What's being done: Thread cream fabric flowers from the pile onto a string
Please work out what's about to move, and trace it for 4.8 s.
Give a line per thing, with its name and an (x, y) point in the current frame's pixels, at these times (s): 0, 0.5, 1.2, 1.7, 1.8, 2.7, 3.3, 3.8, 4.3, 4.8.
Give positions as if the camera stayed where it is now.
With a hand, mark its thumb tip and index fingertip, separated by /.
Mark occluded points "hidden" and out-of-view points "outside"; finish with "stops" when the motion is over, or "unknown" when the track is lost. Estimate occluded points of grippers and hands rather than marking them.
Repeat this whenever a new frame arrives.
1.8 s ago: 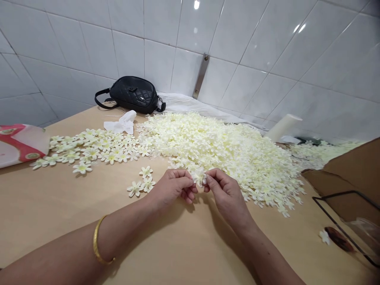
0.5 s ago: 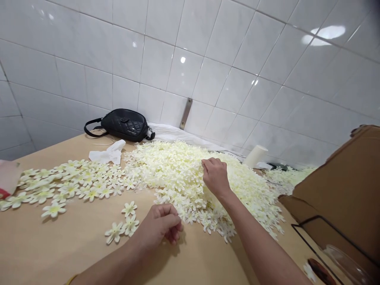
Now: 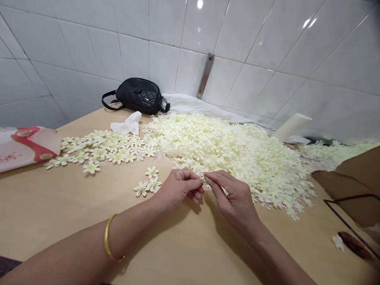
cream fabric flower: hidden hidden hidden (203, 180) (204, 183) (205, 193) stops
cream fabric flower: (204, 181) (203, 184) (204, 183) (210, 177) (216, 173) (212, 177) (204, 181) (209, 178) (225, 169) (235, 166)
cream fabric flower: hidden hidden hidden hidden hidden hidden hidden (205, 177) (206, 150) (206, 132)
left hand: (207, 182)/(202, 187) (210, 186)/(207, 192) (211, 185)/(206, 191) (205, 186)/(202, 192) (203, 187)/(201, 192) (205, 187)/(204, 191) (204, 183)/(203, 190) (203, 180)/(201, 186) (202, 152)/(199, 158) (206, 130)/(205, 132)
right hand: (210, 183)/(200, 181) (209, 185)/(200, 190) (209, 184)/(198, 188) (216, 176)/(212, 180) (222, 172)/(218, 176) (220, 177)/(212, 178) (212, 185)/(200, 184) (219, 179)/(210, 180) (235, 170)/(227, 171) (244, 167)/(235, 169)

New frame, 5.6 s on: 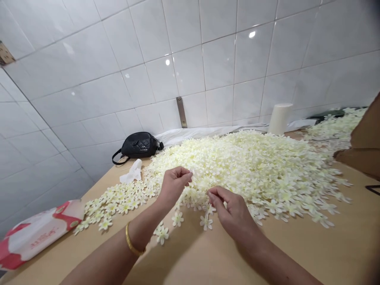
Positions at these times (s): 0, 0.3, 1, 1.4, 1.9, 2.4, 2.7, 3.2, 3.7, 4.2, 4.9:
cream fabric flower: (206, 222) (206, 222) (206, 222) (206, 207) (203, 200) (198, 200) (197, 199) (197, 201) (201, 201) (197, 201) (194, 158)
cream fabric flower: (195, 176) (188, 158) hidden hidden hidden hidden hidden hidden hidden hidden hidden
left hand: (192, 173)/(191, 179) (187, 152)/(184, 158) (203, 221)/(206, 220) (203, 213)/(202, 217) (203, 207)/(198, 194) (196, 203)/(192, 194) (195, 201)/(192, 195) (197, 207)/(200, 198) (200, 204)/(196, 208) (196, 195)/(192, 202) (197, 148)/(195, 150)
right hand: (211, 193)/(210, 203) (211, 197)/(208, 207) (219, 186)/(217, 191) (213, 192)/(213, 202) (206, 197)/(207, 206) (199, 206)/(203, 209) (201, 201)/(203, 208) (206, 208)/(198, 211) (204, 197)/(207, 211) (202, 204)/(201, 213) (199, 215)/(197, 225)

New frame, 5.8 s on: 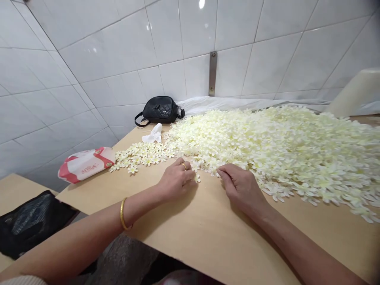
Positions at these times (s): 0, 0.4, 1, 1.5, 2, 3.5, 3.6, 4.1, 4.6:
cream fabric flower: (197, 177) (201, 186) (211, 204) (210, 201) (213, 201) (222, 175) (221, 175) (215, 164) (219, 164)
left hand: (195, 179)/(194, 182) (202, 178)/(200, 180) (200, 225)/(216, 215) (206, 222)/(217, 224) (209, 216)/(213, 220) (226, 176)/(223, 175) (224, 176)/(222, 176) (219, 165)/(212, 165) (221, 165)/(222, 170)
right hand: (222, 172)/(220, 178) (223, 172)/(219, 178) (222, 176)/(220, 184) (219, 180)/(217, 189) (218, 179)/(218, 189) (226, 170)/(223, 177) (227, 171)/(222, 177) (220, 168)/(216, 170) (226, 170)/(220, 174)

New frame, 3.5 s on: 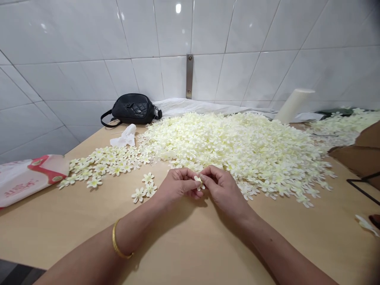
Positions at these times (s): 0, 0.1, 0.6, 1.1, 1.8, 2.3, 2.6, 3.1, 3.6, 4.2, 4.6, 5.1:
cream fabric flower: (199, 183) (199, 183) (193, 171) (197, 171) (192, 169) (199, 175) (200, 178) (202, 175) (199, 172) (199, 175) (195, 171) (197, 176)
left hand: (203, 183)/(201, 182) (202, 183)/(200, 183) (196, 172)/(189, 172) (199, 173)/(200, 178) (192, 171)/(188, 174) (196, 176)/(194, 178) (195, 174)/(197, 178) (195, 172)/(199, 187) (198, 178)/(197, 179) (202, 177)/(204, 176) (196, 176)/(192, 178) (196, 175)/(194, 178)
right hand: (203, 176)/(201, 184) (204, 178)/(200, 184) (197, 174)/(194, 177) (204, 177)/(198, 181) (199, 180)/(193, 172) (200, 179)/(194, 173) (201, 180)/(197, 190) (201, 178)/(198, 181) (201, 175)/(193, 163) (200, 170)/(205, 192) (196, 175)/(200, 182) (199, 169)/(199, 182)

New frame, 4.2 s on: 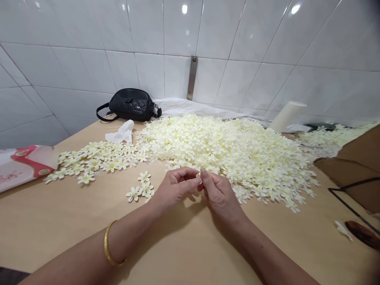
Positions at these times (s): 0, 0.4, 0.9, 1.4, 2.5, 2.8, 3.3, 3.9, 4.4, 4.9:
left hand: (203, 179)/(204, 178) (196, 177)/(192, 179) (197, 177)/(194, 180) (191, 168)/(192, 177) (194, 178)/(190, 170) (194, 175)/(192, 178) (194, 172)/(190, 179) (196, 177)/(196, 183) (189, 174)/(191, 180) (189, 172)/(189, 179)
right hand: (201, 172)/(203, 194) (196, 176)/(199, 184) (200, 171)/(198, 184) (201, 179)/(195, 180) (204, 177)/(199, 181) (203, 179)/(197, 181) (203, 181)/(195, 185) (199, 179)/(198, 183) (207, 174)/(205, 176) (220, 164)/(218, 165)

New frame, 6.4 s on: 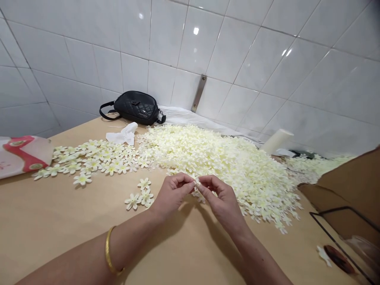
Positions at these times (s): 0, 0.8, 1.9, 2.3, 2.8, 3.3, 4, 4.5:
cream fabric flower: (197, 184) (193, 187) (189, 181) (189, 179) (196, 185) (198, 190) (198, 186) (195, 187)
left hand: (198, 185)/(197, 188) (191, 187)/(195, 193) (193, 186)/(185, 187) (194, 182)/(188, 188) (197, 186)/(197, 193) (201, 190)/(194, 193) (197, 191)/(193, 191) (193, 187)/(188, 190)
right hand: (198, 185)/(198, 182) (197, 187)/(198, 185) (215, 138)/(215, 138) (210, 163)/(206, 161) (202, 190)/(198, 194) (203, 191)/(203, 202) (203, 184)/(203, 194) (223, 149)/(220, 155)

